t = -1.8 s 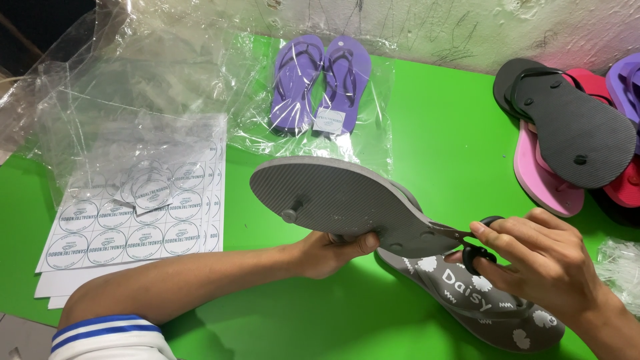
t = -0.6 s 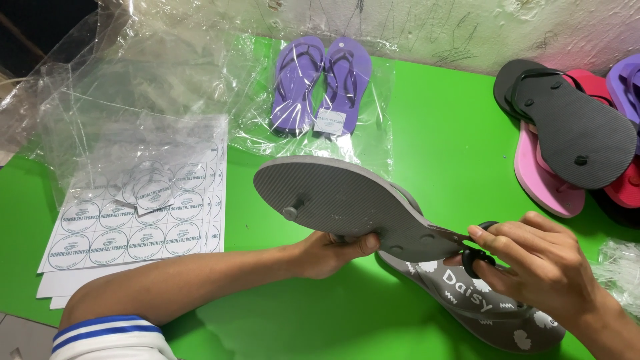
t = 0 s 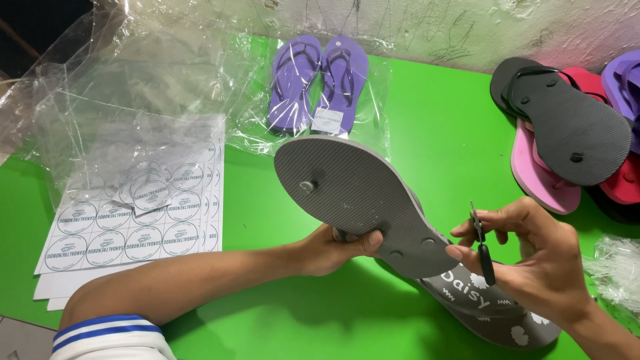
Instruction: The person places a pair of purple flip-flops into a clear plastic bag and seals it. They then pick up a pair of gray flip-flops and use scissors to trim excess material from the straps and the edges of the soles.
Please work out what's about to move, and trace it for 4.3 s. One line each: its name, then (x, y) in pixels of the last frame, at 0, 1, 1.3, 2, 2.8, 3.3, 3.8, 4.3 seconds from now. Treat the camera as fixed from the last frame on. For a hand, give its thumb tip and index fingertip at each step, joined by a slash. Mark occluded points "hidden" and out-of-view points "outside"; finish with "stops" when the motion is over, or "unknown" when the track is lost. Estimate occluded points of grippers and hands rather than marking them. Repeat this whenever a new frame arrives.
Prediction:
gray Daisy flip-flop: (372, 205) (375, 196) (375, 196) (372, 199) (382, 202) (399, 253) stops
black-handled scissors: (480, 238) (468, 208) (459, 218) (462, 214) (459, 211) (482, 206) (490, 187) (485, 196)
left hand: (379, 236)/(398, 234) (373, 211)/(394, 206) (374, 208)/(392, 204) (380, 227)/(393, 218) (345, 153)/(361, 153) (391, 220)/(397, 177) (387, 218)/(396, 180) (392, 223)/(378, 162)
right hand: (455, 254)/(481, 225) (440, 229)/(458, 205) (434, 241)/(449, 212) (435, 240)/(445, 209) (433, 237)/(439, 213) (419, 232)/(472, 185) (428, 201)/(475, 171) (421, 211)/(468, 177)

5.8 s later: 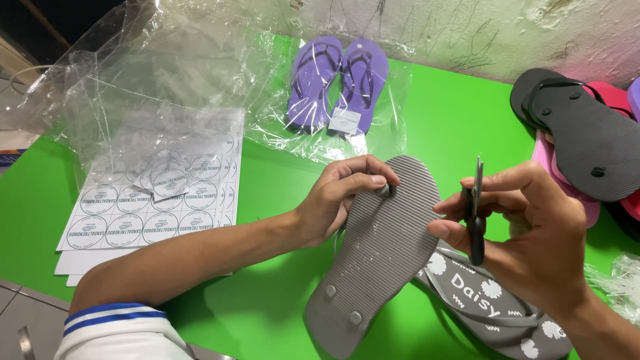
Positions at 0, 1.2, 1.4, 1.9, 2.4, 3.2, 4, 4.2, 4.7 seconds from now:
gray Daisy flip-flop: (378, 255) (393, 168) (402, 172) (402, 268) (401, 230) (405, 255) stops
black-handled scissors: (475, 205) (476, 177) (489, 185) (477, 228) (513, 242) (461, 264) stops
left hand: (382, 183)/(393, 182) (344, 126)/(335, 93) (351, 153)/(341, 98) (415, 260)/(422, 231) (400, 220)/(409, 201) (417, 234)/(419, 225) (416, 241)/(430, 228) stops
right hand: (437, 231)/(474, 189) (453, 209)/(465, 178) (465, 215)/(475, 174) (449, 254)/(461, 215) (476, 268)/(533, 209) (439, 304)/(483, 263) (440, 305)/(487, 270) (441, 298)/(487, 271) (441, 283)/(483, 269)

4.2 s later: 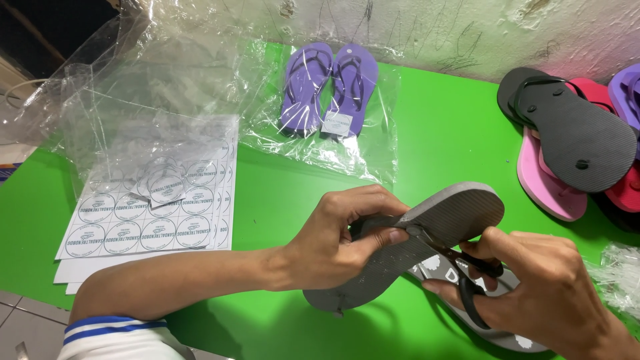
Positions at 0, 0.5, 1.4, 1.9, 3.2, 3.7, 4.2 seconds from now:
gray Daisy flip-flop: (398, 255) (396, 253) (398, 250) (394, 251) (387, 231) stops
black-handled scissors: (452, 257) (452, 256) (462, 246) (480, 214) (444, 255) stops
left hand: (404, 236)/(416, 220) (402, 235)/(414, 221) (405, 226)/(412, 215) (410, 230)/(413, 204) (398, 215)/(400, 177) (400, 221)/(401, 188) (396, 218)/(397, 190)
right hand: (432, 291)/(474, 262) (431, 276)/(470, 261) (453, 287)/(484, 234) (446, 234)/(471, 206) (416, 288)/(462, 264) (409, 281)/(463, 260) (413, 275)/(460, 259)

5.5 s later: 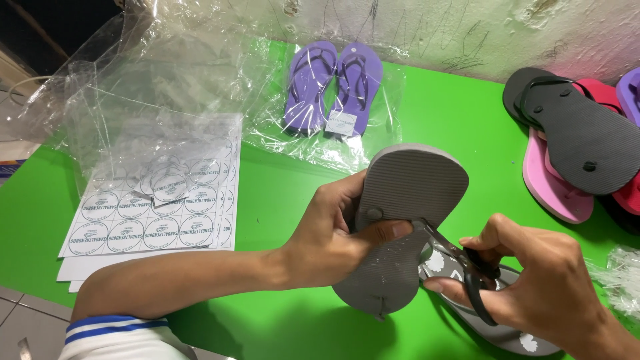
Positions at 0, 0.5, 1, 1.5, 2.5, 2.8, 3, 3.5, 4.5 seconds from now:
gray Daisy flip-flop: (395, 243) (393, 247) (394, 251) (393, 257) (395, 261) (396, 260) (396, 261) (395, 260) (384, 222)
black-handled scissors: (459, 257) (460, 257) (457, 263) (461, 264) (458, 262) (458, 265) (458, 265) (462, 268) (494, 245)
left hand: (408, 230)/(412, 196) (409, 233)/(416, 203) (409, 241)/(419, 212) (400, 245)/(417, 222) (395, 250)/(411, 233) (395, 249)/(404, 236) (396, 249)/(407, 236) (398, 250)/(409, 235) (400, 215)/(413, 180)
right hand: (434, 296)/(475, 255) (429, 284)/(481, 247) (438, 310)/(472, 264) (441, 312)/(478, 267) (436, 311)/(480, 264) (437, 315)/(476, 265) (437, 317)/(477, 267) (444, 318)/(478, 273) (464, 283)/(515, 229)

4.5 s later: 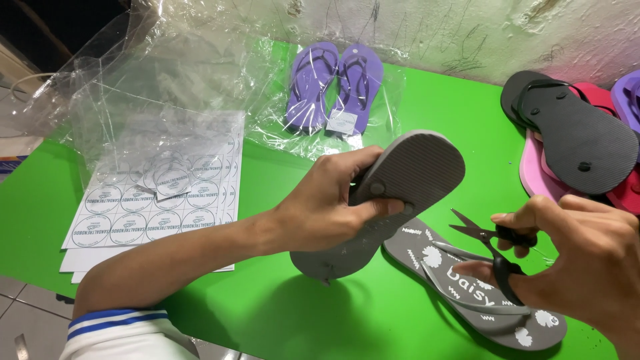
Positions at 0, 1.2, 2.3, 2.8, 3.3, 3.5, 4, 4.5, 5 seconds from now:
gray Daisy flip-flop: (382, 215) (367, 153) (374, 194) (353, 255) (345, 260) (345, 261) (370, 235) (383, 202) (391, 213)
gray Daisy flip-flop: (476, 288) (476, 288) (476, 288) (483, 282) (505, 273) (512, 282) (493, 269) stops
black-handled scissors: (488, 240) (454, 222) (475, 220) (480, 243) (509, 240) (507, 240) (486, 211) (481, 201) (482, 219)
left hand: (397, 208)/(411, 175) (353, 109)/(367, 92) (364, 227)/(364, 205) (338, 319)/(339, 302) (346, 225)/(345, 192) (349, 214)/(345, 210) (377, 199)/(369, 196) (393, 169)/(391, 165) (397, 176)/(400, 177)
right hand: (459, 277)/(509, 224) (429, 242)/(441, 207) (451, 239)/(466, 204) (467, 266)/(469, 235) (504, 253)/(501, 214) (504, 263)/(504, 223) (492, 246)/(502, 191) (497, 233)/(490, 184) (487, 244)/(495, 198)

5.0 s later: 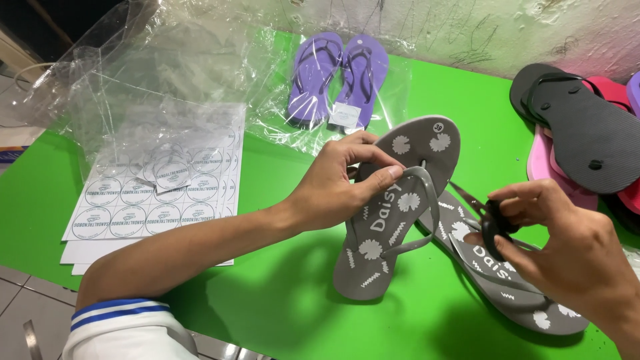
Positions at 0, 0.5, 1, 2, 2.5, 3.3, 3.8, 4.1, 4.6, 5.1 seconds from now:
gray Daisy flip-flop: (392, 210) (402, 224) (393, 245) (389, 265) (389, 268) (388, 272) (389, 275) (387, 271) (380, 257) (383, 250)
black-handled scissors: (486, 217) (484, 219) (466, 239) (470, 240) (472, 242) (469, 247) (469, 248) (471, 247) (476, 229) (472, 230)
left hand: (399, 173)/(402, 174) (409, 198)/(414, 190) (419, 236)/(416, 210) (421, 256)/(421, 243) (419, 260)/(421, 247) (418, 265)/(420, 251) (416, 265)/(419, 252) (415, 261)/(418, 248) (414, 226)/(412, 219) (408, 197)/(405, 215)
right hand: (491, 243)/(501, 196) (499, 255)/(505, 205) (465, 278)/(493, 237) (493, 251)/(484, 221) (497, 246)/(486, 226) (493, 259)/(481, 231) (495, 258)/(480, 232) (492, 262)/(483, 229) (495, 248)/(449, 225) (482, 270)/(444, 219)

